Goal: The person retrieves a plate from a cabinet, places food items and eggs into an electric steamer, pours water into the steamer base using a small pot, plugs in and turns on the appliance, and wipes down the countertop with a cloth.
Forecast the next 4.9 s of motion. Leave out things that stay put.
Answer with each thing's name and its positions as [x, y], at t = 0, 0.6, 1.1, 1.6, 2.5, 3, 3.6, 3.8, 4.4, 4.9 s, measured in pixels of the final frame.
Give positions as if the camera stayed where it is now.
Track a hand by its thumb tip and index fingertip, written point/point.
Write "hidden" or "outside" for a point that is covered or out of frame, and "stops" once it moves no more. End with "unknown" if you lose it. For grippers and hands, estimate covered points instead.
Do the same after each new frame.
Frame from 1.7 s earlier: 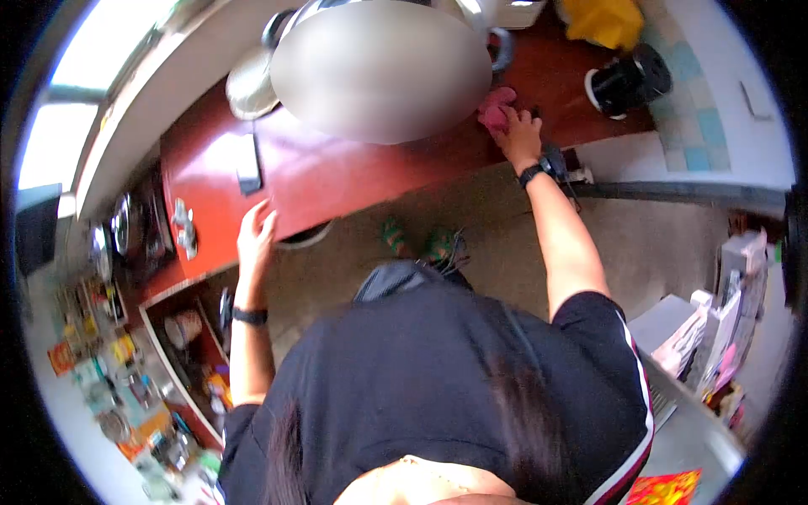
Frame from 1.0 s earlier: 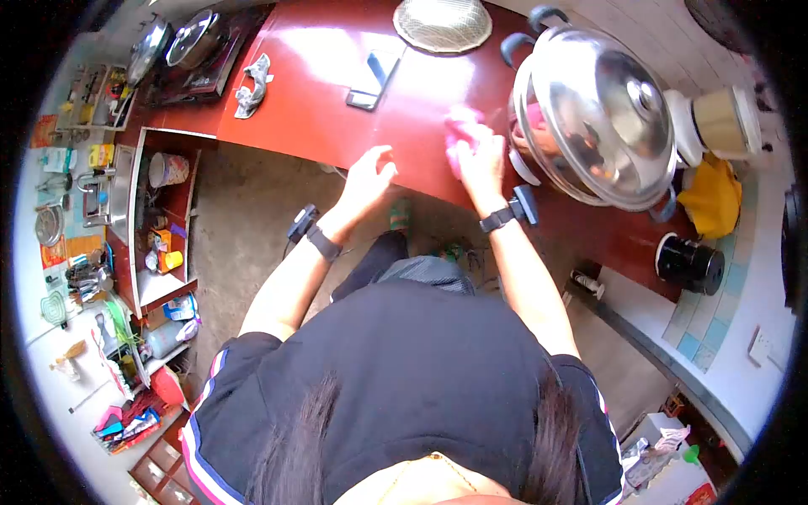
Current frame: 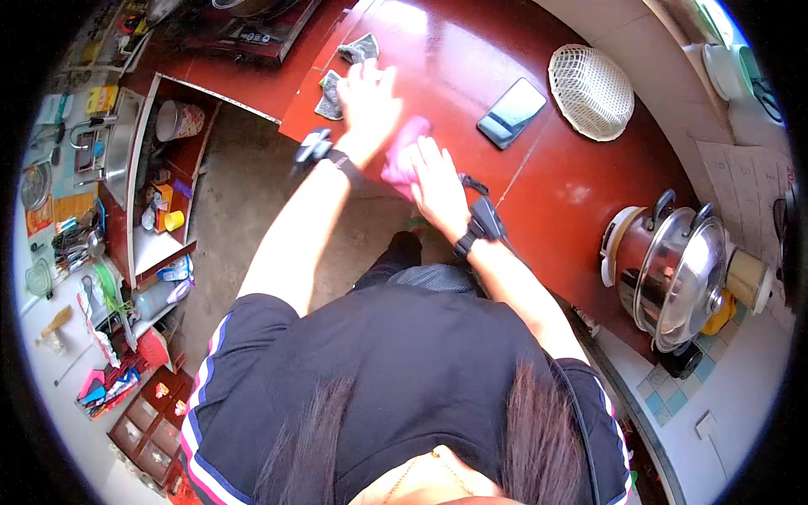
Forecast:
pink cloth: [405, 157] [355, 100] [343, 138] stops
green and grey cloth: [343, 76] [294, 73] [335, 60] [312, 55] [211, 327] [149, 329] [117, 295] [108, 284] [105, 232] [112, 253]
left hand: [397, 100]/[394, 74] [292, 75]/[292, 59] [347, 97]/[326, 90] [290, 33]/[288, 40] [177, 358]/[173, 351] [139, 349]/[142, 347] [111, 315]/[114, 314] [102, 302]/[104, 302] [104, 223]/[98, 228] [113, 244]/[108, 251]
right hand: [417, 182]/[418, 147] [353, 130]/[354, 120] [460, 239]/[456, 220] [460, 240]/[456, 227] [220, 325]/[221, 316] [144, 321]/[145, 314] [107, 276]/[110, 273] [98, 266]/[101, 262] [114, 229]/[117, 227] [109, 234]/[113, 231]

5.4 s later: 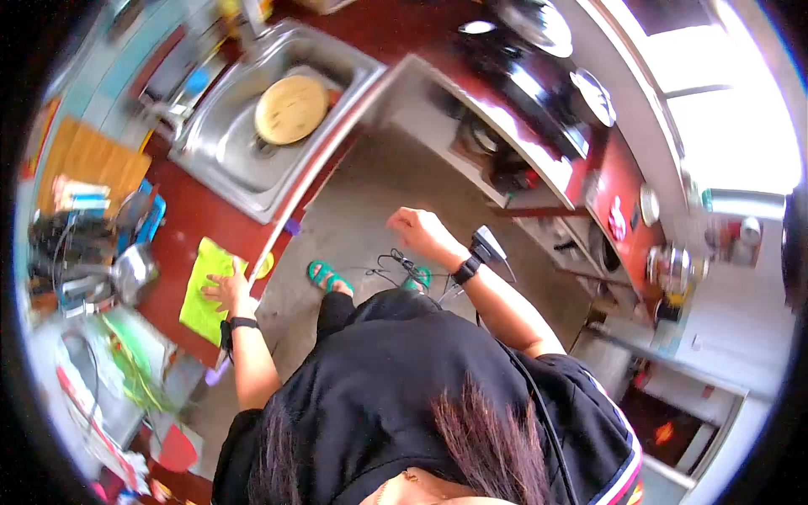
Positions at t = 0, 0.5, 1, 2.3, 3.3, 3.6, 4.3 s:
black power cord: hidden hidden hidden [723, 292] [735, 256] [741, 278] [705, 328]
left hand: [237, 257]/[206, 275] [499, 205]/[485, 191] [631, 248]/[631, 239] [675, 270]/[675, 264] [681, 301]/[681, 296] [694, 301]/[694, 297] [703, 315]/[702, 312]
right hand: [397, 227]/[395, 227] [608, 287]/[599, 287] [635, 332]/[631, 329] [715, 312]/[715, 309] [735, 255]/[734, 254] [743, 278]/[741, 276] [705, 331]/[704, 328]

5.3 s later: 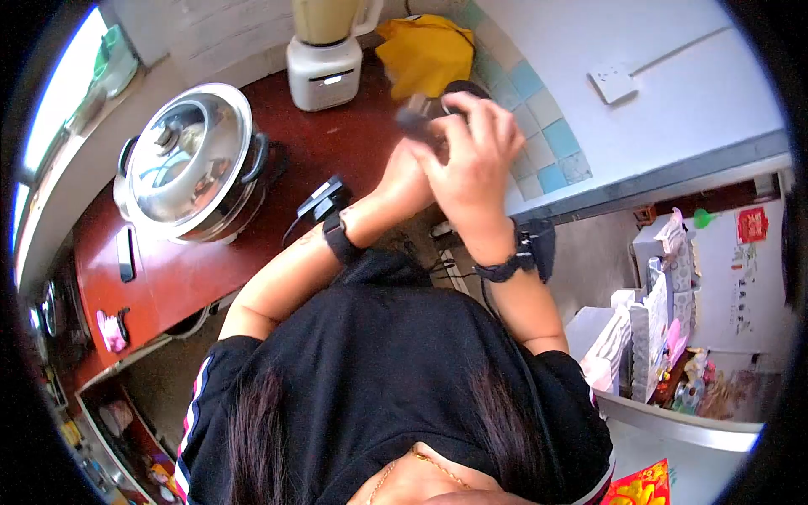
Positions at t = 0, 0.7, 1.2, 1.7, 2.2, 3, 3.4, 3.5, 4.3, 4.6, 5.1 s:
black power cord: [423, 122] [462, 209] [485, 170] [481, 167] [493, 139] [489, 135] [471, 139] [469, 131] [441, 141] [439, 144] [408, 159]
left hand: [458, 160]/[457, 153] [375, 163]/[377, 181] [375, 164]/[383, 180] [379, 163]/[387, 179] [389, 165]/[392, 179] [265, 242]/[270, 240] unknown
right hand: [417, 147]/[445, 116] [599, 117]/[589, 118] [592, 76]/[584, 84] [593, 73]/[583, 79] [589, 79]/[581, 85] [337, 175]/[339, 183] [309, 154]/[311, 168] [305, 154]/[307, 167] [296, 140]/[294, 147] stops

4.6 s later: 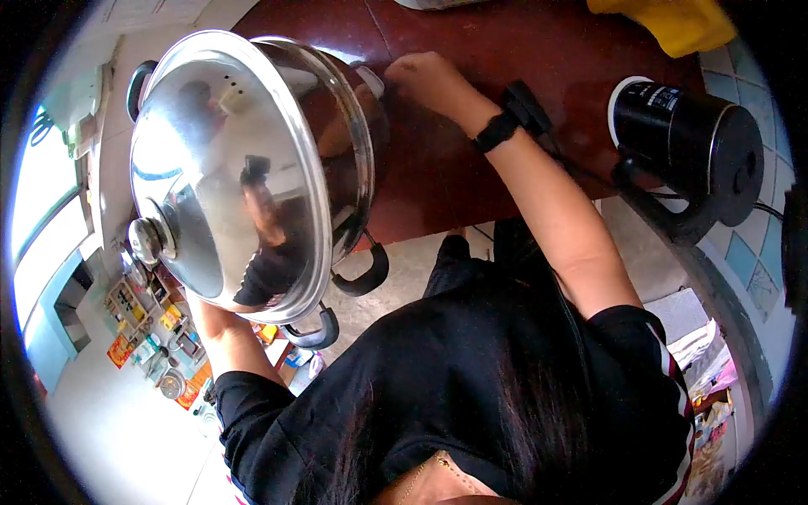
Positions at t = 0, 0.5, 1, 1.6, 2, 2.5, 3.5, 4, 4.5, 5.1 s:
black power cord: [659, 197] [601, 173] [598, 164] [597, 155] [769, 206] hidden hidden hidden hidden hidden
steel electric steamer with lid: hidden hidden hidden hidden hidden [263, 199] [292, 148] [323, 109] stops
right hand: [390, 72]/[391, 76] [382, 71]/[385, 73] [382, 77]/[383, 77] [376, 78]/[379, 80] [377, 81]/[377, 85] [454, 111]/[449, 93] [335, 209]/[309, 181] [349, 183]/[326, 154] [343, 177]/[316, 149] [312, 196]/[301, 173]

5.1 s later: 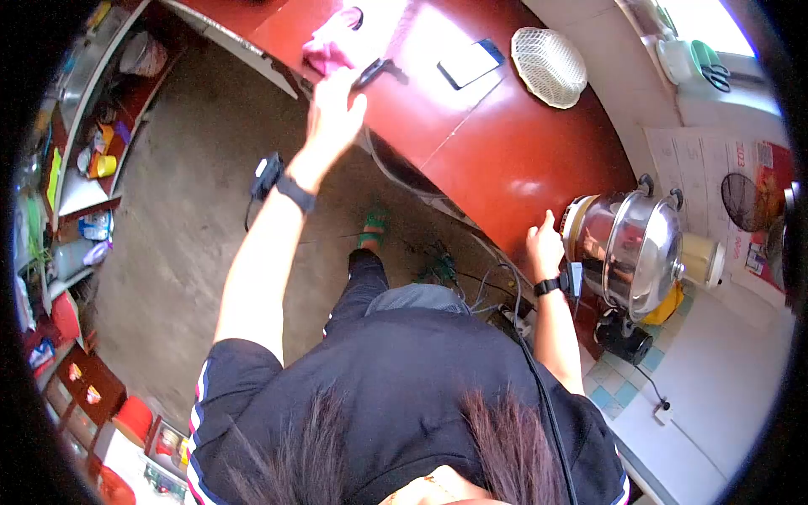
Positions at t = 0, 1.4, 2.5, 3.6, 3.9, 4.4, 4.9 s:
pink cloth: [333, 44] [533, 139] outside [538, 174] [557, 207] [590, 318] [590, 326]
black smartphone: [471, 64] [486, 52] [253, 15] [362, 5] [437, 60] [494, 249] [543, 342]
left hand: [366, 97]/[354, 72] [470, 77]/[469, 44] [245, 21]/[249, 24] [348, 12]/[354, 13] [416, 62]/[421, 65] [484, 263]/[483, 242] [535, 354]/[530, 331]
right hand: [536, 228]/[551, 214] [496, 161]/[528, 152] outside [508, 182]/[532, 186] [506, 206]/[531, 207] [574, 295]/[583, 301] [564, 293]/[574, 289]

